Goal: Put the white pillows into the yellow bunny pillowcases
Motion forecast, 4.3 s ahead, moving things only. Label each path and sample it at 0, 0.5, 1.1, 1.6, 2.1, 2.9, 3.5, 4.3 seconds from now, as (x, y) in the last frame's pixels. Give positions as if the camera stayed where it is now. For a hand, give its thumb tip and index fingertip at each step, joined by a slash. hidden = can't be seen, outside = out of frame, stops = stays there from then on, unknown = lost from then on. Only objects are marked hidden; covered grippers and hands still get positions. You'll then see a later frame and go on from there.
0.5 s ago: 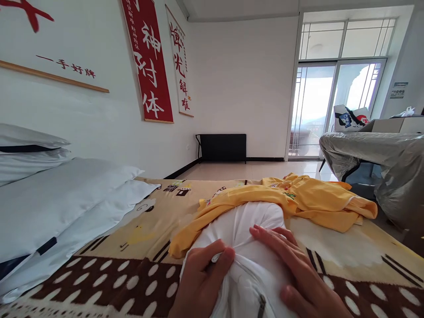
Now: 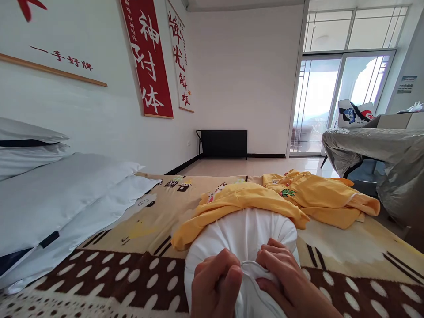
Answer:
right hand: (258, 282)/(259, 282) (254, 303)/(250, 308) (249, 315)/outside (251, 304)/(258, 317) (254, 300)/(253, 313) (253, 297)/(250, 308) (251, 304)/(246, 313) (252, 307)/(247, 314)

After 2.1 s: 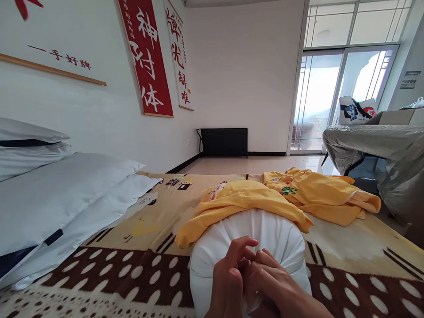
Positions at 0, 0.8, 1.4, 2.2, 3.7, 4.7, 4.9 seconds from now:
left hand: (228, 267)/(256, 248) (223, 261)/(251, 248) (231, 265)/(255, 256) (236, 263)/(257, 257) (246, 260)/(261, 259) stops

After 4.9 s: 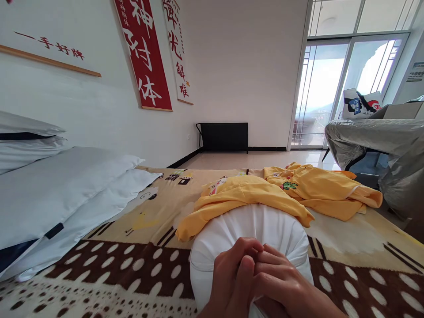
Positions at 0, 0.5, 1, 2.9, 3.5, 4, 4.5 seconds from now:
white pillow: (250, 252) (250, 252) (251, 250) (250, 268) (242, 281) (241, 283) (235, 283)
yellow bunny pillowcase: (242, 193) (242, 193) (242, 193) (242, 193) (242, 193) (228, 203) (228, 202)
left hand: (249, 257)/(262, 254) (248, 256)/(259, 253) (252, 256)/(258, 243) (231, 228)/(237, 214) (238, 229)/(238, 232) (226, 221)/(230, 215) (212, 219)/(219, 213)
right hand: (254, 292)/(250, 307) (253, 291)/(250, 307) (258, 278)/(254, 292) unknown

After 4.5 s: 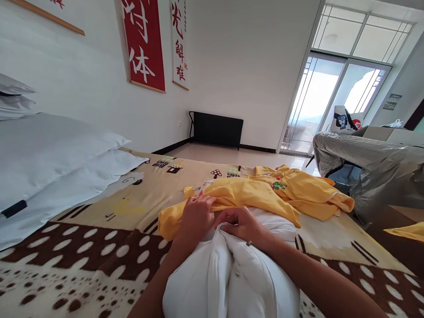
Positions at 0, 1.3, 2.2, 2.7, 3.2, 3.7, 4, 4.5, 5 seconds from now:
white pillow: (232, 269) (252, 251) (267, 267) (270, 244) (273, 243) (277, 243) (277, 253) (285, 266) (289, 260)
yellow bunny pillowcase: (229, 194) (218, 196) (219, 199) (219, 200) (235, 189) (232, 186) (229, 190) (228, 203) (247, 190)
left hand: (209, 210)/(215, 204) (224, 207)/(227, 211) (224, 211)/(224, 210) (222, 210)/(222, 209) (228, 207)/(229, 202) (238, 206)/(239, 195) (236, 211)/(231, 204) (245, 228)/(245, 225) (248, 218)/(249, 210)
right hand: (219, 236)/(215, 235) (269, 193)/(269, 196) (235, 238)/(238, 217) (220, 227)/(222, 227) (260, 204)/(258, 196) (275, 204)/(271, 192) (268, 211)/(264, 208) (232, 271)/(231, 254) (264, 236)/(269, 202)

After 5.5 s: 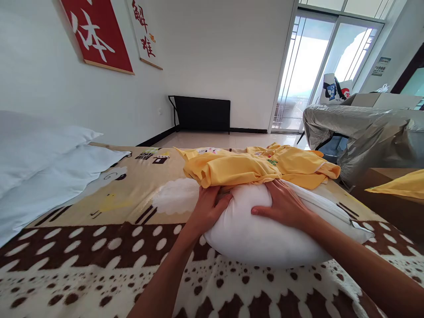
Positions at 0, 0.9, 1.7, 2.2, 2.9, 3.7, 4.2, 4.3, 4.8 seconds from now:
white pillow: (275, 228) (293, 221) (306, 211) (259, 218) (257, 223) (274, 230) (266, 238) (265, 239) (268, 267)
yellow bunny pillowcase: (229, 168) (225, 170) (250, 86) (186, 150) (190, 149) (201, 153) (207, 161) (208, 160) (199, 166)
left hand: (228, 195)/(230, 186) (234, 197)/(233, 202) (353, 145)/(340, 151) (264, 145)/(259, 149) (240, 162)/(243, 162) (269, 170)/(258, 174) (282, 197)/(277, 193) (281, 195)/(276, 189) (282, 199)/(276, 200)
right hand: (250, 208)/(255, 178) (239, 233)/(237, 203) (313, 182)/(304, 168) (260, 202)/(261, 181) (239, 192)/(236, 173) (273, 216)/(268, 176) unknown

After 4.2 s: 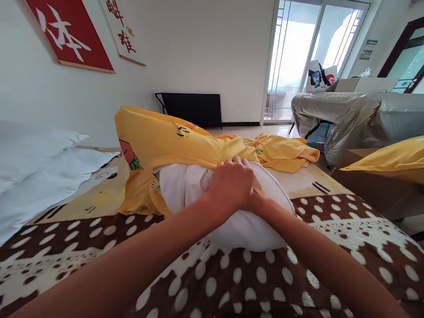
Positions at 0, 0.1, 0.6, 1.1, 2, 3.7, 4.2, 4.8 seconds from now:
white pillow: (232, 210) (232, 211) (226, 228) (222, 244) (228, 250) hidden (202, 253) (143, 224)
yellow bunny pillowcase: (172, 148) (172, 147) (160, 151) (164, 165) (196, 136) (229, 170) (219, 166) (200, 138)
left hand: (242, 176)/(241, 173) (241, 174)/(240, 170) (238, 176)/(236, 178) (239, 184)/(239, 181) (236, 153)/(243, 146) (169, 189)/(164, 206) (223, 182)/(229, 179) (142, 175)/(149, 167)

